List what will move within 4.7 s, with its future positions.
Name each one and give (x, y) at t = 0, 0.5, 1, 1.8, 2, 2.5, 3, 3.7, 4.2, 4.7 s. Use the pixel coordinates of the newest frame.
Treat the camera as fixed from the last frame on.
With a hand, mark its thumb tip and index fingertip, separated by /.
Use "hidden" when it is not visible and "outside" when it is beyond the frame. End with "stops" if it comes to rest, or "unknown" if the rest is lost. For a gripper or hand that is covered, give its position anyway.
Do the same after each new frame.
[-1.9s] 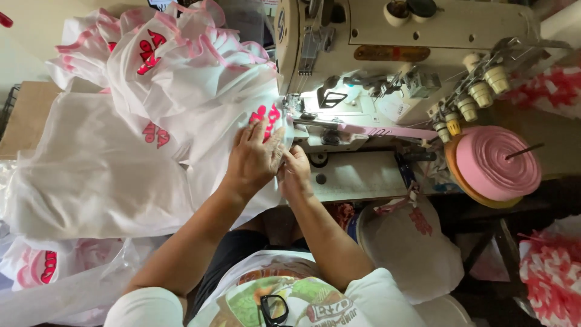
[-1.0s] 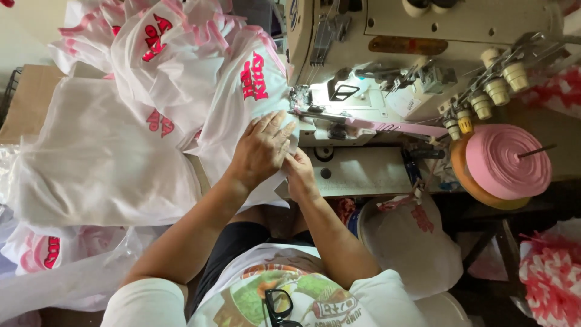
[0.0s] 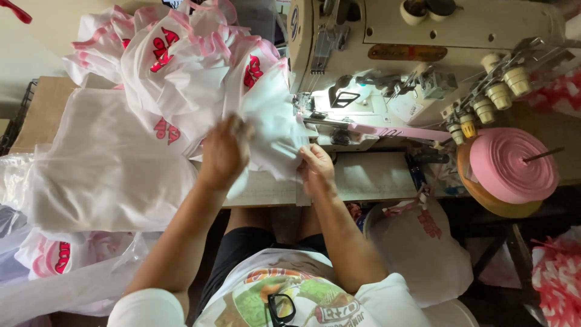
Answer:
white printed fabric piece: (265, 116) (249, 106) (247, 104) (243, 87) stops
white printed fabric piece: (113, 163) (113, 163) (113, 163) (125, 168) (194, 238) (231, 173) (234, 169) (266, 151) (270, 161) (269, 163)
left hand: (246, 142)/(249, 138) (290, 125)/(287, 107) (254, 113)/(252, 91) (119, 199)/(123, 188) (167, 242)/(195, 221) (286, 151)/(291, 129) (293, 141)/(294, 126) (260, 188)/(265, 182) (262, 209)/(271, 206) (255, 218)/(273, 209)
right hand: (300, 146)/(301, 152) (297, 145)/(296, 152) (305, 159)/(304, 162) (198, 177)/(182, 174) (259, 163)/(251, 168) (289, 155)/(285, 157) (289, 150)/(285, 150) (297, 161)/(289, 148) (293, 156)/(290, 156) (316, 143)/(305, 149)

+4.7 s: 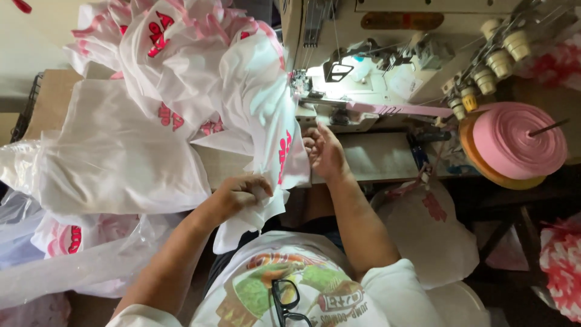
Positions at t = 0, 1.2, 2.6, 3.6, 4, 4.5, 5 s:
white printed fabric piece: (268, 150) (249, 136) (259, 123) (246, 116) (257, 107) (249, 93) (246, 83)
left hand: (255, 203)/(272, 195) (255, 118)/(254, 104) (245, 96)/(243, 82) (289, 117)/(288, 96) (273, 131)/(269, 121) (258, 107)/(258, 107) (283, 101)/(282, 88)
right hand: (315, 129)/(305, 135) (284, 129)/(287, 129) (278, 142)/(277, 142) (279, 142)/(279, 142) (289, 141)/(286, 145) (292, 134)/(291, 136) (296, 131)/(295, 135)

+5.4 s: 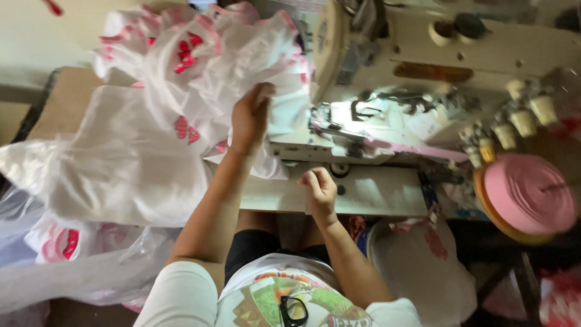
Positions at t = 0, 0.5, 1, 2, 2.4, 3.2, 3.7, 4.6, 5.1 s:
white printed fabric piece: (268, 100) (240, 96) stops
white printed fabric piece: (127, 162) (127, 162) (127, 162) (115, 175) (112, 183) (235, 193) (243, 185) (273, 184) (280, 164)
bunch of pink-trimmed white garments: (177, 62) (171, 54) (143, 26) (147, 48) stops
left hand: (267, 103)/(274, 87) (220, 84)/(207, 67) (140, 57)/(123, 24) (200, 204)/(197, 204) (163, 199)/(154, 180) (299, 156)/(301, 147) (314, 152)/(313, 131) (308, 150)/(317, 139) (259, 168)/(261, 167)
right hand: (310, 170)/(306, 175) (291, 178)/(290, 181) (238, 173)/(237, 169) (205, 169)/(192, 161) (182, 175)/(184, 179) (318, 147)/(301, 156) (308, 164)/(303, 161) (290, 188)/(294, 191) (320, 157)/(322, 163)

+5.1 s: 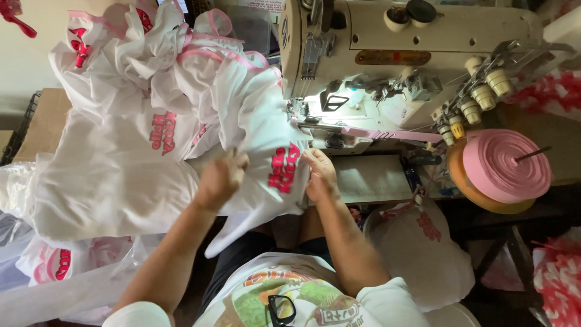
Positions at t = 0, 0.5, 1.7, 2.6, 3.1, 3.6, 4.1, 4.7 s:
white printed fabric piece: (259, 159) (246, 147) (245, 127) (266, 140) (252, 114) (252, 105) (247, 104) (235, 91)
left hand: (244, 168)/(245, 167) (291, 152)/(291, 138) (291, 151)/(295, 138) (261, 178)/(261, 173) (281, 144)/(283, 135) (282, 139)/(290, 131) (291, 149)/(295, 135) (185, 144)/(193, 142)
right hand: (301, 150)/(303, 156) (288, 150)/(289, 154) (277, 163)/(274, 162) (299, 144)/(296, 148) (297, 149)/(297, 154) (285, 152)/(282, 151) (297, 150)/(293, 156) (292, 162)/(290, 166)

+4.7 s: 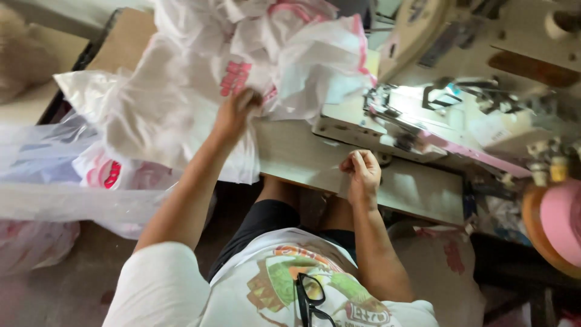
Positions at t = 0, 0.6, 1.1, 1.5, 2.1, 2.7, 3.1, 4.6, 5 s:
white printed fabric piece: (172, 109) (182, 114) (227, 148) (289, 170) (285, 154) (306, 157) (322, 148) (314, 102) (320, 109)
left hand: (257, 102)/(263, 102) (223, 163)/(222, 160) (196, 153)/(208, 147) (338, 134)/(349, 120) (366, 130)/(367, 116) (355, 134)/(366, 127) (328, 160)/(332, 155) (355, 135)/(367, 123) (362, 129)/(369, 114)
right hand: (353, 152)/(349, 155) (237, 138)/(219, 129) (307, 171)/(298, 175) (365, 127)/(351, 135) (353, 142)/(351, 145) (334, 148)/(336, 146) (359, 150)/(355, 153) (336, 144)/(334, 145) (346, 144)/(343, 144)

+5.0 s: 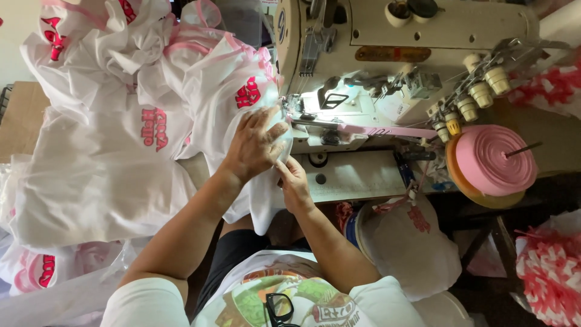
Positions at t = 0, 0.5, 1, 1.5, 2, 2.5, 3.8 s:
white printed fabric piece: (243, 132) (261, 136) (246, 113) (241, 98) (219, 91) (227, 84) (227, 84)
white printed fabric piece: (100, 177) (100, 177) (100, 177) (100, 177) (100, 177) (103, 170) (210, 177)
left hand: (284, 140)/(286, 125) (261, 181)/(261, 179) (281, 150)/(282, 121) (275, 122)/(272, 95) (198, 133)/(203, 123) (169, 207)/(165, 201) (290, 140)/(286, 120)
right hand: (275, 158)/(272, 160) (293, 152)/(292, 158) (281, 144)/(281, 149) (295, 139)/(278, 150) (303, 160)/(292, 166) (171, 189)/(160, 182) (290, 148)/(283, 149)

